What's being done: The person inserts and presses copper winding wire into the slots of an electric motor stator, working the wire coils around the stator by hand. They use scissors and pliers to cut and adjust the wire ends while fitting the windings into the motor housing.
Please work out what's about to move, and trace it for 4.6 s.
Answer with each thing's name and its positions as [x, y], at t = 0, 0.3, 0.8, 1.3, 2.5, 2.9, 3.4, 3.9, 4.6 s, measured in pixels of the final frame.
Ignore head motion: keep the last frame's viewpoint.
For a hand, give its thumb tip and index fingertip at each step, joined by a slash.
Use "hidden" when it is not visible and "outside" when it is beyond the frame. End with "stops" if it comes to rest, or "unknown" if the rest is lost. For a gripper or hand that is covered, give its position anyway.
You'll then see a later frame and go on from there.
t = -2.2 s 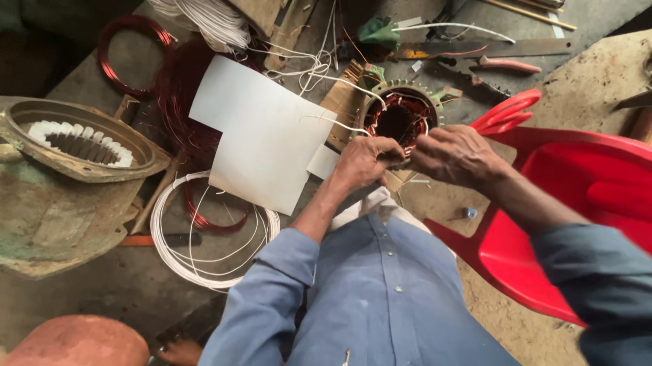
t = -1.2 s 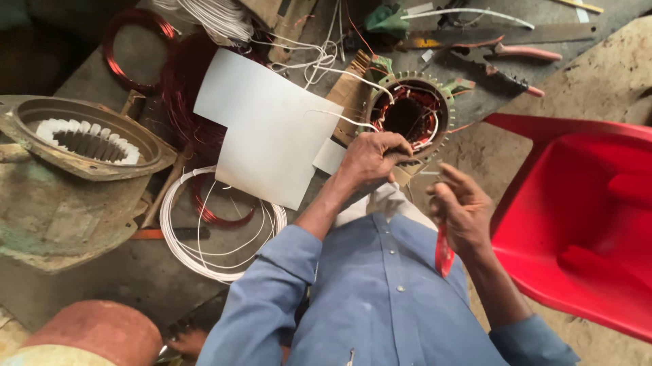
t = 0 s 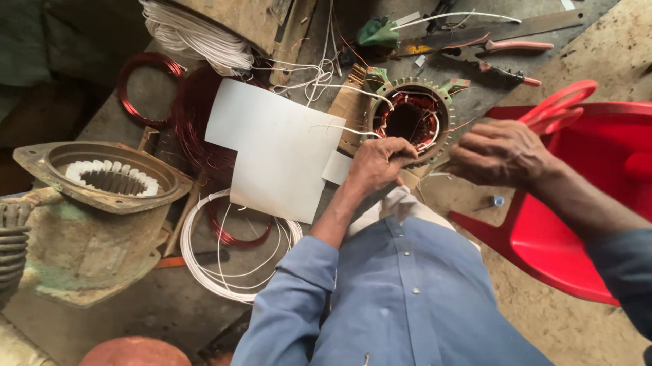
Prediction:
red-handled scissors: [530, 122] [521, 128] [501, 181] [508, 181] [428, 225] [460, 218] [496, 104] [490, 90] [471, 230]
right hand: [445, 170]/[448, 150] [438, 168]/[448, 155] [433, 159]/[440, 155] [431, 152]/[446, 152] [414, 167]/[413, 183] [432, 157]/[449, 178] [420, 164]/[441, 137] [438, 163]/[448, 146] [454, 189]/[450, 165]

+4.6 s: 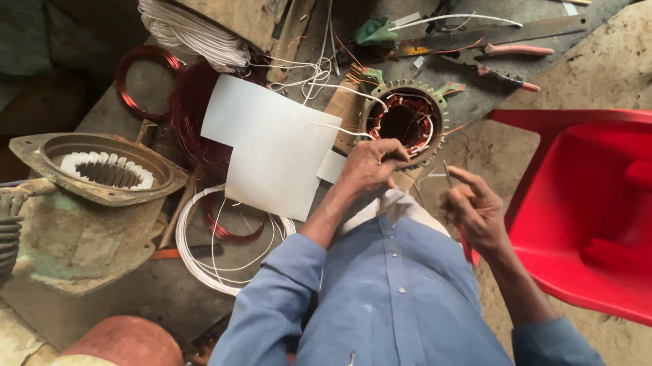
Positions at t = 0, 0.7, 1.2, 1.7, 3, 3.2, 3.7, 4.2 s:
red-handled scissors: [464, 234] [450, 210] [478, 184] [535, 112] [472, 188] [517, 148] [494, 159] [475, 174]
right hand: [448, 192]/[446, 168] [407, 173]/[420, 162] [413, 173]/[431, 171] [461, 170]/[453, 158] [410, 165]/[422, 161] [424, 168]/[445, 156] [426, 166]/[432, 151] [411, 149]/[420, 147]

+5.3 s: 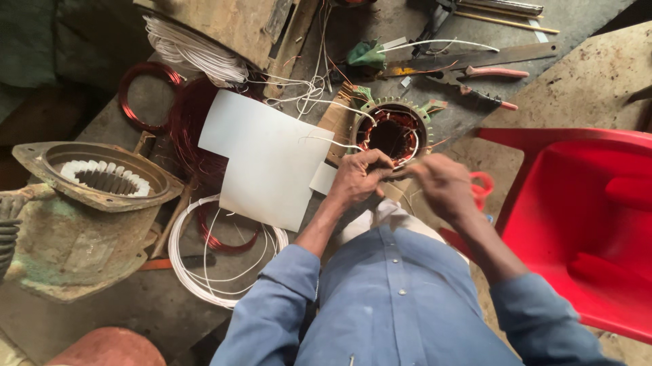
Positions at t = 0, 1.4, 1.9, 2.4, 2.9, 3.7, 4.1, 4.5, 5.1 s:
red-handled scissors: [469, 185] [411, 200] [443, 170] [450, 194] [433, 206] [453, 186] [466, 171] [463, 172] [479, 158]
green motor stator with copper windings: [390, 135] [375, 137] [373, 146] [386, 140] stops
left hand: [389, 170]/[391, 168] [316, 136]/[318, 124] [379, 190]/[346, 177] [371, 229]/[364, 214] [374, 207]/[370, 197] [398, 164]/[406, 165] [401, 171]/[399, 161] [396, 178]/[399, 166] [391, 181]/[399, 174]
right hand: [408, 170]/[422, 173] [379, 177]/[402, 142] [402, 161]/[391, 118] [466, 146]/[437, 150] [430, 187]/[420, 181] [424, 181]/[433, 168] [397, 185]/[418, 167] [401, 183]/[419, 177] [409, 189]/[431, 177]

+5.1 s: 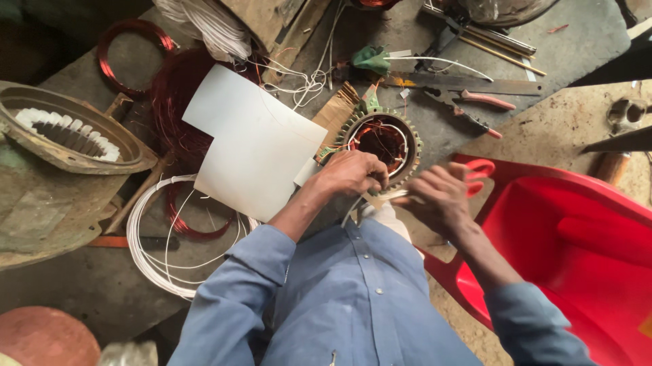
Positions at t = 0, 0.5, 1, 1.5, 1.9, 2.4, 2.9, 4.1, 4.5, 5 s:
red-handled scissors: [461, 179] [468, 155] [458, 150] [405, 206] [367, 246] [379, 232] [386, 222] [398, 141] [423, 171] [380, 235]
left hand: [375, 189]/[383, 183] [376, 186]/[384, 183] [378, 185]/[384, 178] [374, 183]/[368, 173] [347, 175]/[349, 169] [348, 174]/[347, 168] [347, 172]/[347, 166] [340, 167]/[344, 162] stops
right hand: [392, 200]/[414, 191] [398, 201]/[405, 184] [393, 193]/[403, 175] [373, 197]/[368, 173] [359, 197]/[369, 174] [365, 188]/[367, 185] [355, 178]/[360, 190] [348, 178]/[361, 166] [352, 188]/[363, 170] [376, 172]/[363, 183]

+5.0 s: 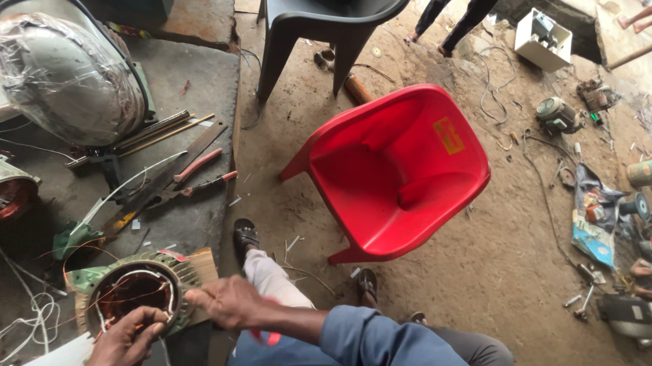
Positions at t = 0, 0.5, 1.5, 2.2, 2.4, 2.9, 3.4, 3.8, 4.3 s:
red-handled scissors: [255, 320] [228, 267] [241, 269] [250, 266] [249, 255] [209, 221] [182, 228] [262, 262] [274, 301]
left hand: [170, 320]/[170, 310] [166, 320]/[167, 313] [185, 309]/[184, 302] [189, 301]/[186, 292] [190, 302]/[190, 292] [195, 300]/[196, 290] [200, 299]/[197, 288] stops
right hand: [185, 296]/[199, 306] [176, 325]/[195, 294] [191, 287]/[208, 277] [192, 309]/[207, 289] [199, 303]/[214, 284] [208, 292]/[200, 276] [205, 302]/[186, 281] [241, 291]/[211, 271] [237, 300]/[216, 283]

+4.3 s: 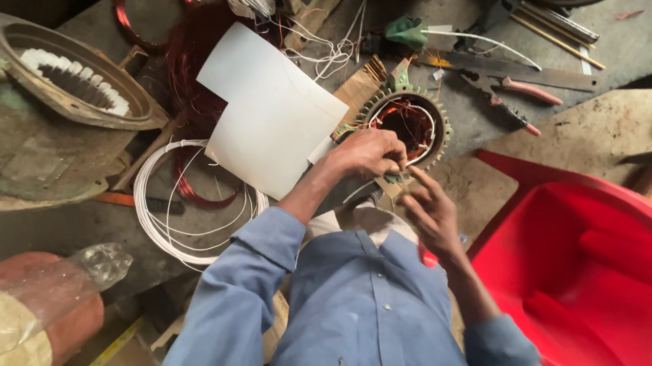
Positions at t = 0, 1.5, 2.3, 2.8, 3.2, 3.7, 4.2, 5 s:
red-handled scissors: [426, 239] [483, 198] [507, 142] [443, 233] [415, 259] [406, 245] [406, 230] [481, 165]
right hand: [410, 203]/[414, 175] [421, 182]/[436, 176] [425, 189]/[426, 163] [416, 199]/[423, 166] [418, 204]/[431, 175] [416, 194]/[415, 183] [395, 168]/[402, 165] [410, 194]/[415, 169]

